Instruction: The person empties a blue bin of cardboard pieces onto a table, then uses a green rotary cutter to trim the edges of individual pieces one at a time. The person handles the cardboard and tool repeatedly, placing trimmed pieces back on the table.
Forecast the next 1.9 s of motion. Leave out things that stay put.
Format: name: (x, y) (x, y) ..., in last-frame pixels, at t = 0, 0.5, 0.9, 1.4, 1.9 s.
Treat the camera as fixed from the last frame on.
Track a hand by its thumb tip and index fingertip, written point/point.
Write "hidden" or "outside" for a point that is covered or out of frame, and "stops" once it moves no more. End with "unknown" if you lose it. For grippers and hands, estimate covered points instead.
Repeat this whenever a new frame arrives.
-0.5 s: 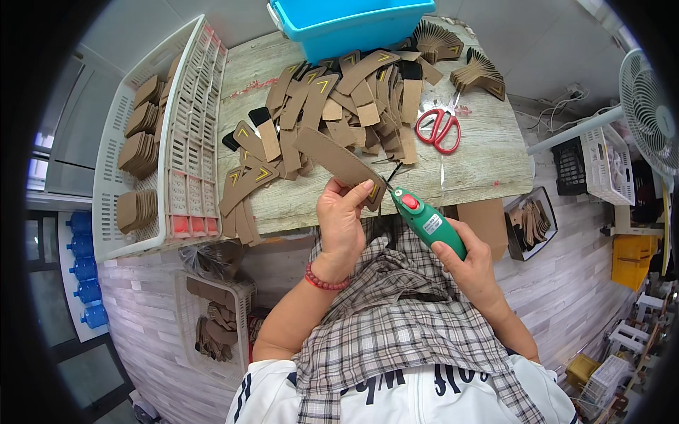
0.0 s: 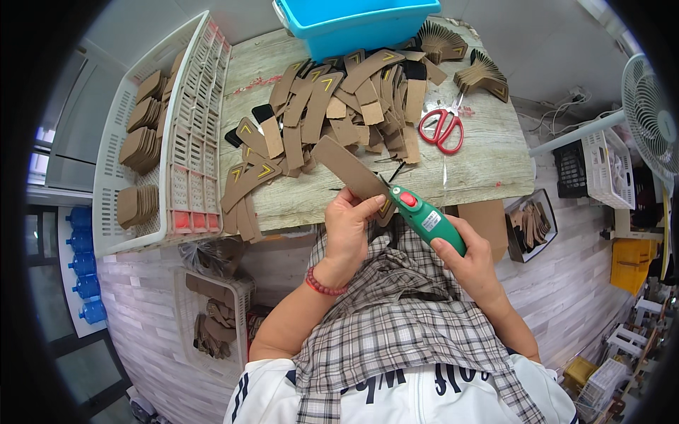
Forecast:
green electric cutter: (424, 218) (428, 212) (435, 213) (434, 210) (431, 192)
brown cardboard strip with yellow chevron: (353, 175) (238, 184) stops
brown cardboard strip with yellow chevron: (300, 98) (300, 98) (300, 98) (306, 86) (353, 150)
left hand: (381, 197)/(377, 185) (265, 182)/(266, 179) (282, 182)/(292, 181) (313, 82)/(304, 78) (329, 134)/(327, 130)
right hand: (433, 243)/(438, 222) (437, 232)/(439, 216) (443, 231)/(444, 217) (442, 229)/(444, 214) (438, 217)/(443, 198)

